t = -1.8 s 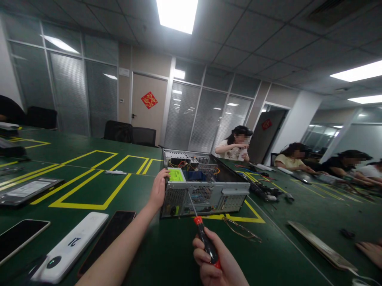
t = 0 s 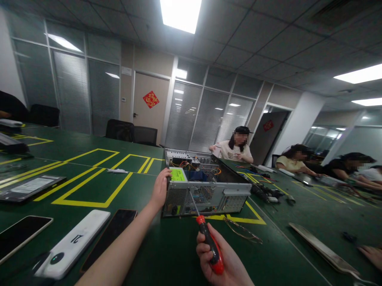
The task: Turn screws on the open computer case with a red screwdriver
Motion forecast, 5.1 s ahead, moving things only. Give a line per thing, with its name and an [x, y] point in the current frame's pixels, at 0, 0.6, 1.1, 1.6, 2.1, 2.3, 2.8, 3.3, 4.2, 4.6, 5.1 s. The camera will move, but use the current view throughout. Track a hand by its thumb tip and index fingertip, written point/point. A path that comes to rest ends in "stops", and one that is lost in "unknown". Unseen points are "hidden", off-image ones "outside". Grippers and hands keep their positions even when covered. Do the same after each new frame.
red and black screwdriver: [204, 229] [203, 231] [201, 233] [188, 232] [188, 233] [189, 233] [188, 226] [178, 230] [178, 234] [179, 235] [178, 237]
right hand: [207, 224]/[203, 235] [205, 224]/[203, 236] [203, 225]/[197, 235] [191, 225]/[183, 235] [191, 225]/[183, 236] [192, 225]/[183, 235] [193, 220]/[182, 229] [188, 256]/[174, 227] [187, 252]/[173, 229] [187, 251]/[174, 229] [186, 257]/[171, 233]

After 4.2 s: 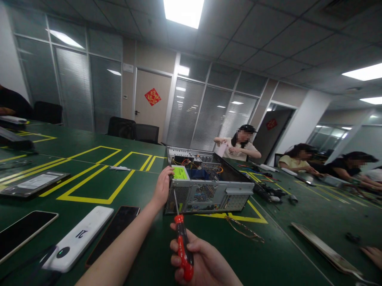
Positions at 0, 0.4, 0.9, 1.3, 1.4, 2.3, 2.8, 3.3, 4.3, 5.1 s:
right hand: [189, 250]/[175, 227] [189, 249]/[176, 227] [188, 254]/[174, 231] [188, 252]/[175, 228] [189, 252]/[175, 228] [189, 261]/[173, 224] [193, 233]/[180, 237] [191, 255]/[172, 226] [195, 243]/[181, 239] [172, 262]/[173, 228]

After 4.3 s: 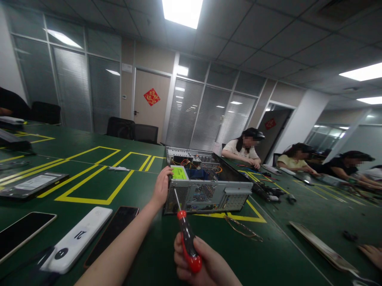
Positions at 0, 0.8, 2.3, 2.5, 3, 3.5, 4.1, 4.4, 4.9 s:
red and black screwdriver: [185, 226] [178, 233] [199, 219] [195, 221] [193, 221] [189, 227] [186, 228] [185, 232] [182, 232]
right hand: [194, 242]/[180, 239] [171, 262]/[172, 228] [202, 224]/[206, 241] [200, 234]/[200, 226] [191, 230]/[194, 226] [195, 222]/[185, 233] [190, 224]/[184, 236] [189, 225]/[178, 238] [186, 228]/[177, 240]

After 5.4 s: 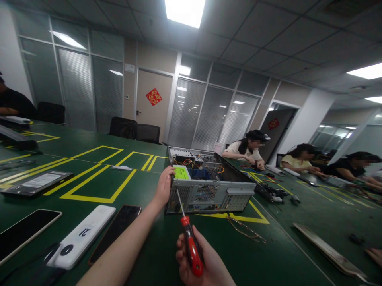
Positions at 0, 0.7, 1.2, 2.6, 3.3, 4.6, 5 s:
red and black screwdriver: [188, 231] [189, 230] [177, 246] [175, 248] [172, 248] [167, 250] [171, 248]
right hand: [192, 225]/[182, 236] [193, 225]/[183, 232] [177, 243]/[171, 263] [170, 245]/[170, 249] [165, 262]/[165, 251] [162, 269]/[160, 258] [167, 259]/[164, 260]

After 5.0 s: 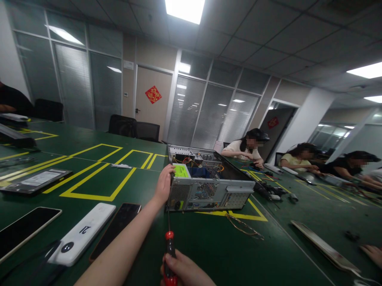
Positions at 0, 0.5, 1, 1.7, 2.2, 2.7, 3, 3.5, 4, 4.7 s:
red and black screwdriver: [170, 245] [170, 246] [177, 244] [177, 245] [184, 242] [196, 244] stops
right hand: [167, 255]/[163, 257] [169, 247]/[165, 257] [181, 240]/[173, 248] [177, 240]/[173, 257] [189, 236]/[182, 248] [199, 238]/[194, 250] stops

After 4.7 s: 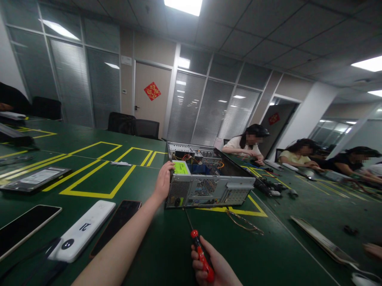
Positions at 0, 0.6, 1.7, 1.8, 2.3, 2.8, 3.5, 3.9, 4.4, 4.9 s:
red and black screwdriver: [197, 241] [194, 239] [188, 241] [188, 241] [195, 239] [187, 238] [191, 241] [199, 238] [200, 239] [197, 241]
right hand: [199, 235]/[193, 247] [198, 241]/[192, 237] [201, 260]/[187, 247] [199, 271]/[183, 246] [195, 249]/[192, 250] [195, 254]/[184, 240] [195, 250]/[188, 240] [199, 238]/[199, 255] [203, 235]/[199, 244] [202, 237]/[195, 246]

